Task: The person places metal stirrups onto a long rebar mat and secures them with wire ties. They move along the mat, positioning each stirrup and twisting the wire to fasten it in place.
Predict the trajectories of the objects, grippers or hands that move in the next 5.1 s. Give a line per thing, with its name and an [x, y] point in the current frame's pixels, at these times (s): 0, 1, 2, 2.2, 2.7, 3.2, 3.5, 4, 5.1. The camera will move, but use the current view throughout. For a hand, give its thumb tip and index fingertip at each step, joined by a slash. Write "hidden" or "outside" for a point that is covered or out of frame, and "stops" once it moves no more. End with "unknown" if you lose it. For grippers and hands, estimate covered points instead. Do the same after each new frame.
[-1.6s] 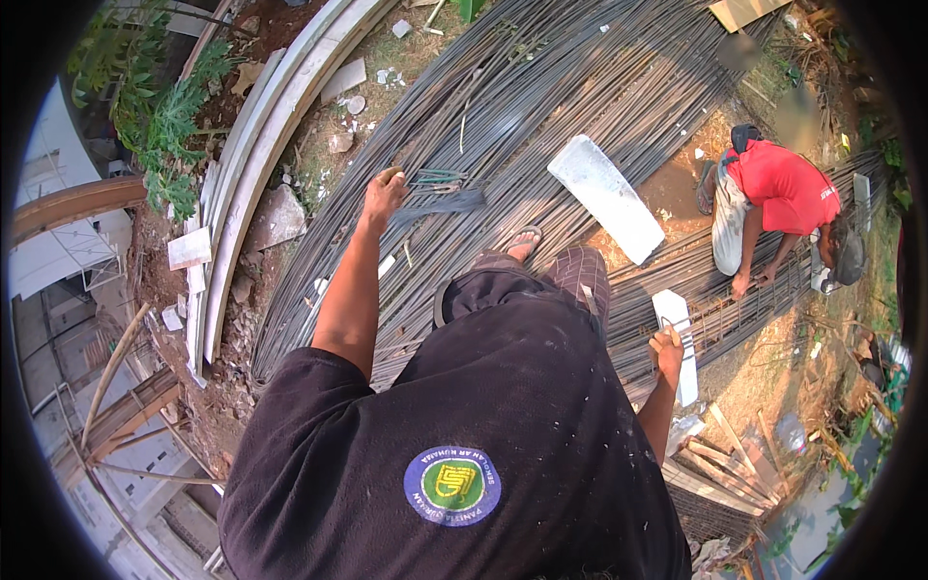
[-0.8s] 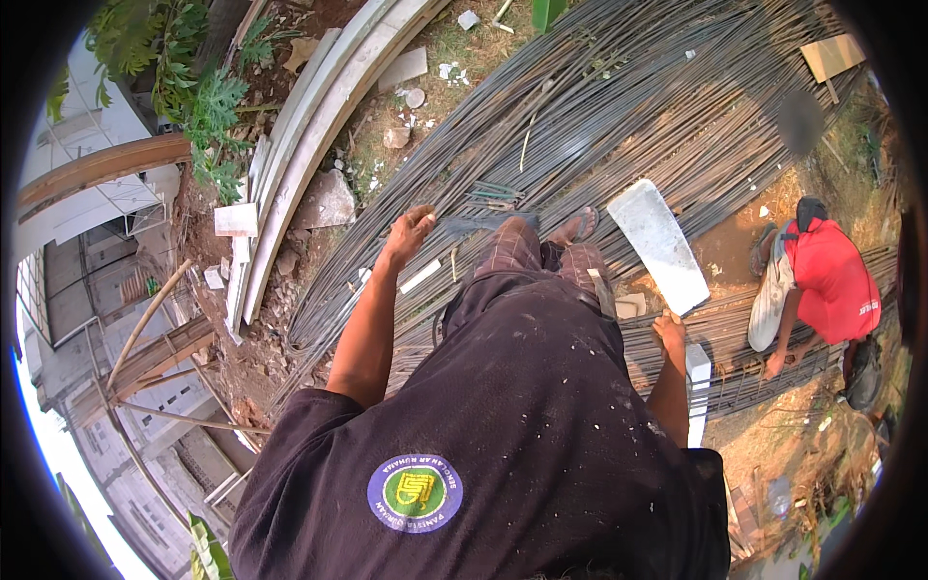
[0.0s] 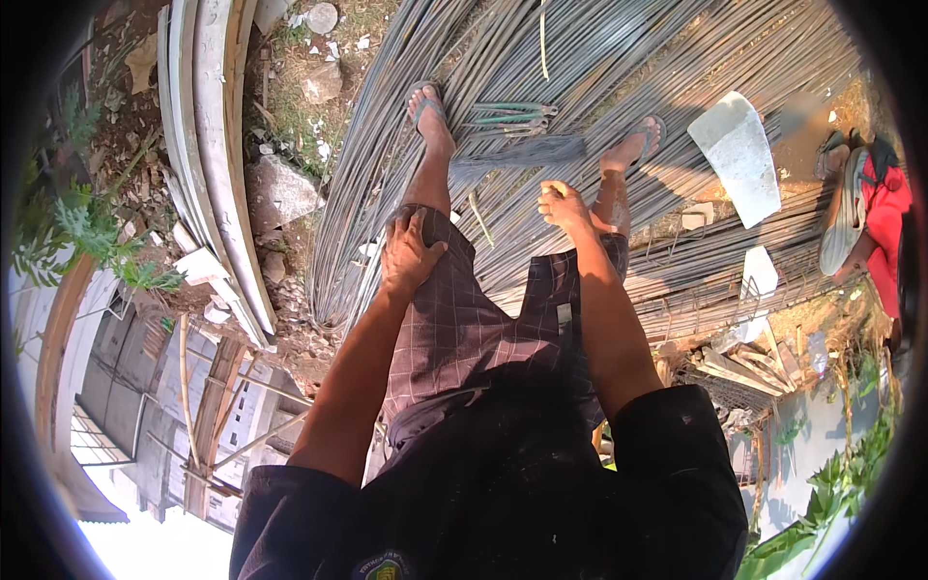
rusty steel pincers: [515, 130] [515, 130] [526, 131] [525, 129] [522, 122] [513, 136] [519, 134] [502, 128] [560, 173]
steel tie-wire pincers: [522, 126] hidden [534, 125] [535, 122] [531, 116] [525, 129] [530, 128] [501, 130] [576, 170]
left hand: [444, 246]/[425, 209] [452, 252]/[445, 240] [442, 253]/[437, 242] [439, 251]/[435, 240] [438, 253]/[434, 241] [428, 247]/[423, 237] [424, 244]/[419, 236] [429, 246]/[423, 239] [456, 190]/[427, 158]
right hand: [555, 193]/[552, 186] [536, 121]/[535, 98] [515, 121]/[527, 132] [518, 121]/[527, 133] [510, 104]/[533, 135] [507, 119]/[534, 133] [511, 118]/[534, 127] [519, 111]/[517, 110] [559, 170]/[552, 155]

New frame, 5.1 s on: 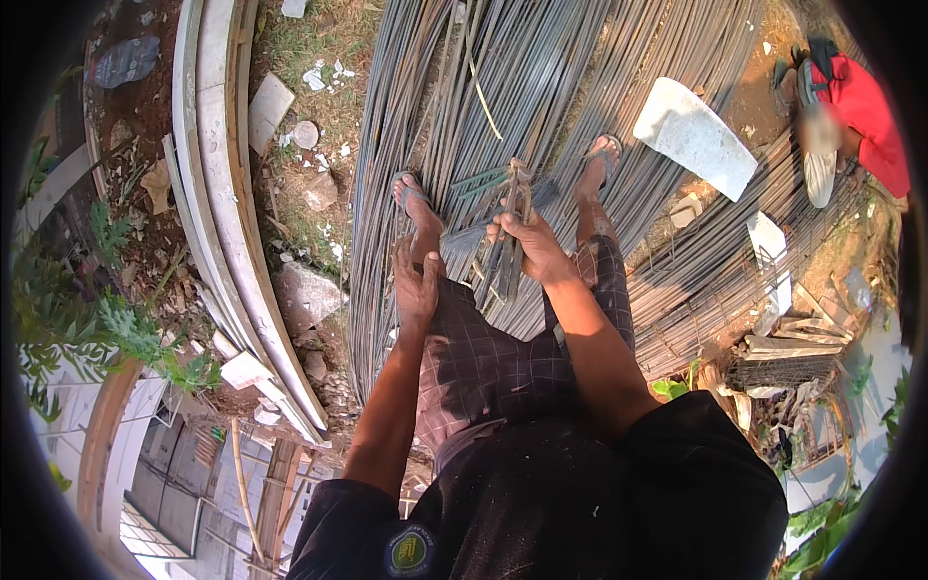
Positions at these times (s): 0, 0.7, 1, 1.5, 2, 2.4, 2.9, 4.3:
rusty steel pincers: [512, 217] [497, 183] [390, 60] [321, 49] [340, 81] [444, 77] [694, 33] outside
steel tie-wire pincers: [515, 210] [551, 251] [576, 243] [602, 211] [629, 175] [742, 200] [818, 195] [828, 107]
left hand: [436, 258]/[407, 238] [495, 260]/[490, 249] [382, 259]/[390, 217] [235, 379]/[229, 280] [385, 375]/[370, 315] [760, 444]/[772, 362] unknown
right hand: [509, 215]/[503, 205] [573, 256]/[573, 261] [578, 273]/[576, 282] [594, 248]/[596, 247] [679, 214]/[684, 212] [821, 349]/[810, 307] unknown

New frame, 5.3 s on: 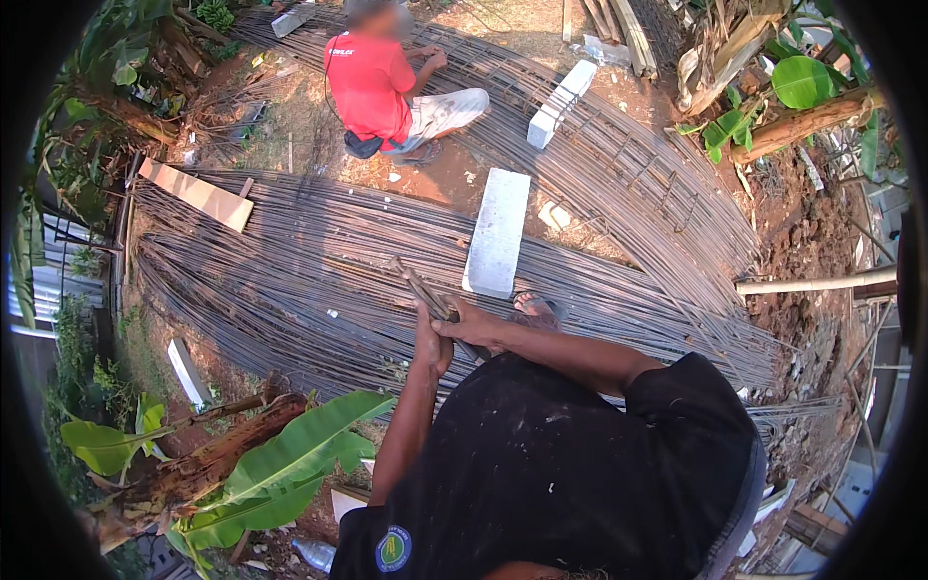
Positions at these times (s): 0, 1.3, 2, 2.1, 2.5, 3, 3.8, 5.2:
rusty steel pincers: [431, 304] [502, 236] [502, 236] [502, 236] hidden hidden hidden hidden
steel tie-wire pincers: [435, 302] [505, 246] [505, 246] hidden hidden hidden hidden hidden
left hand: [416, 302]/[444, 298] [441, 383]/[439, 385] [525, 248]/[522, 253] [564, 220]/[561, 227] [619, 210]/[613, 213] [668, 215]/[661, 214] [725, 251]/[719, 250] [834, 209]/[829, 207]
right hand: [433, 327]/[438, 302] [592, 331]/[597, 336] [665, 284]/[663, 282] [689, 283]/[684, 283] [637, 383]/[636, 384] [715, 340]/[708, 342] [750, 371]/[746, 369] [795, 303]/[792, 302]

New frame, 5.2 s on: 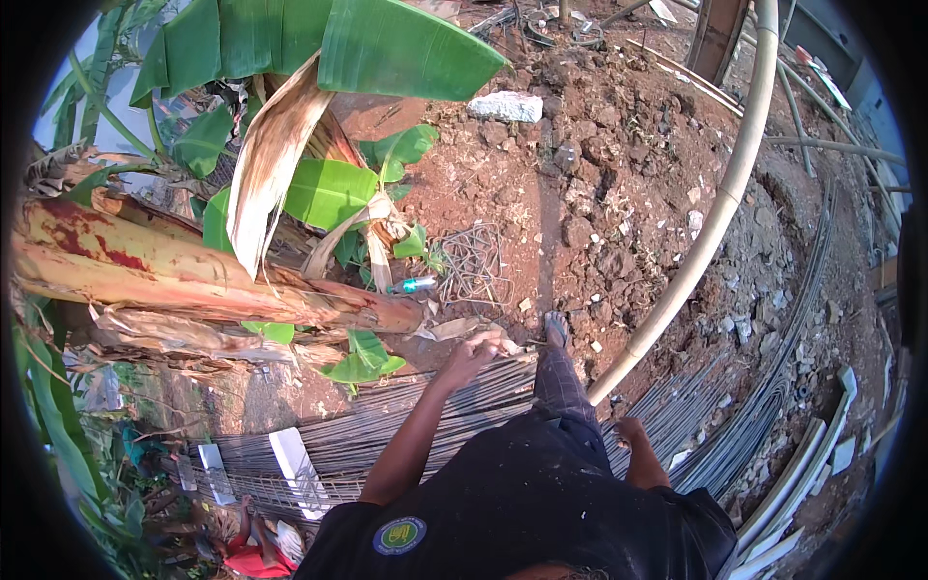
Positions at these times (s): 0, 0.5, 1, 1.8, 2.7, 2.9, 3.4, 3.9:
large green banana leaf: [326, 43] [326, 43] [310, 143] [421, 344] stops
left hand: [496, 353]/[496, 338] [520, 56]/[513, 38] [419, 94]/[399, 92] [404, 112]/[397, 124] [344, 107]/[346, 117] [380, 129]/[384, 137] [398, 92]/[395, 106] [392, 97]/[392, 107]
right hand: [614, 428]/[614, 421] [598, 181]/[596, 182] [624, 240]/[625, 239] [549, 61]/[550, 66] [409, 47]/[411, 50] [404, 57]/[406, 60] [385, 96]/[388, 98] [399, 119]/[400, 117]

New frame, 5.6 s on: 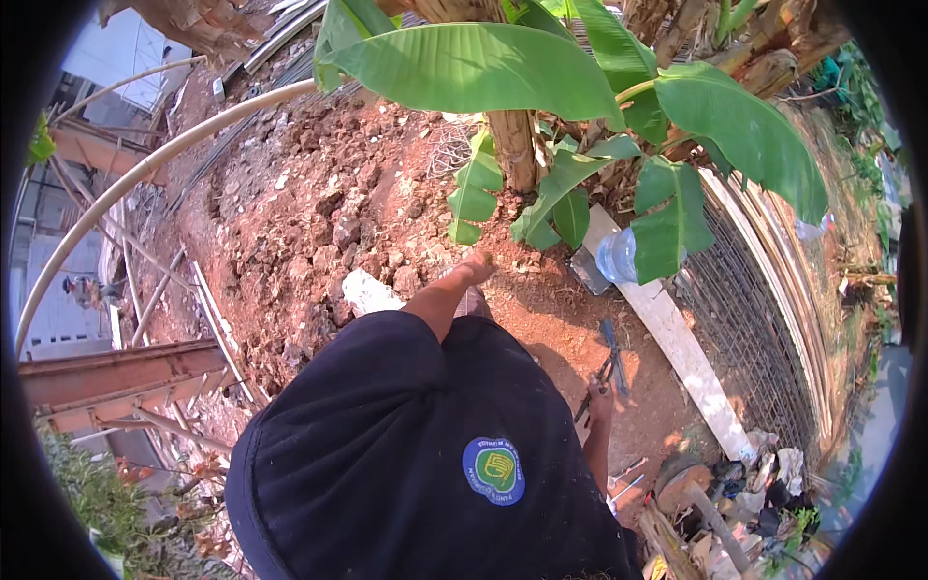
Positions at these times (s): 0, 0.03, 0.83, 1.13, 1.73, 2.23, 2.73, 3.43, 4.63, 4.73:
dark long-handled pliers: [599, 383] [598, 379] hidden hidden hidden hidden hidden outside [563, 11] [572, 7]
large green banana leaf: [471, 68] [471, 68] [471, 68] [471, 68] [565, 123] [558, 163] [574, 174] hidden hidden hidden
left hand: [516, 278]/[506, 274] [489, 270]/[479, 267] [343, 254]/[347, 258] [336, 248]/[344, 251] [298, 211]/[304, 214] [276, 151]/[281, 154] [294, 117]/[296, 121] [380, 24]/[382, 29] outside outside
right hand: [593, 382]/[592, 384] [592, 380]/[591, 382] [479, 187]/[489, 198] [446, 170]/[468, 176] [467, 145]/[485, 162] [408, 157]/[419, 175] [419, 109]/[428, 123] outside [558, 8]/[561, 15] [563, 5]/[565, 9]

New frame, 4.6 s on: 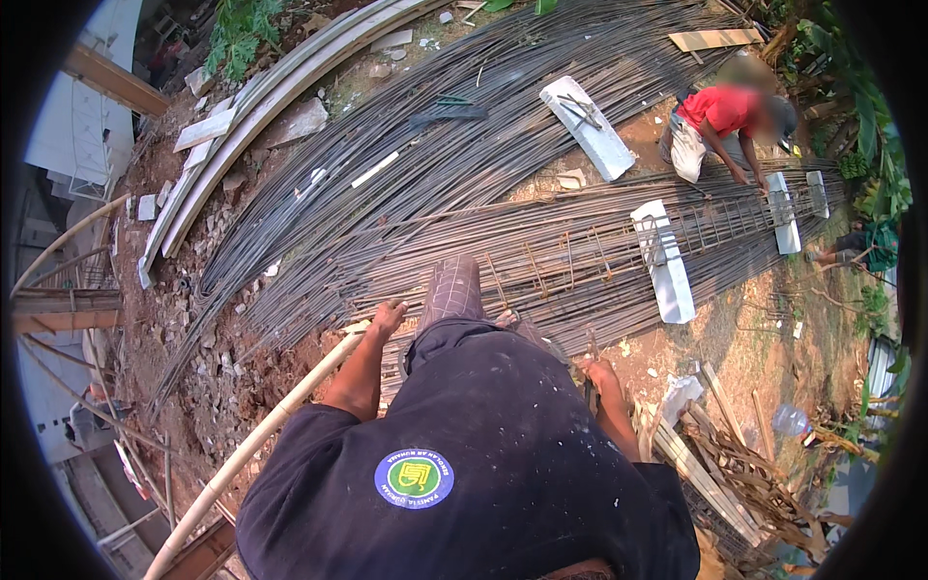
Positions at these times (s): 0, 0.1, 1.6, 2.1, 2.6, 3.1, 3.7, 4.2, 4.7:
dark long-handled pliers: [592, 365] [610, 353] [566, 149] [591, 93] [565, 104] [612, 9] [615, 56] [681, 41] [659, 29]
left hand: [408, 303]/[406, 303] [415, 305]/[415, 304] [401, 133]/[394, 139] [460, 33]/[460, 39] [493, 13]/[493, 20] outside outside [662, 7]/[659, 10] [685, 62]/[685, 64]
right hand: [585, 358]/[586, 365] [597, 344]/[597, 350] [555, 155]/[558, 164] [582, 91]/[589, 101] [560, 102]/[563, 110] [607, 6]/[605, 14] [613, 51]/[608, 55] [679, 38]/[674, 37] [662, 29]/[655, 29]

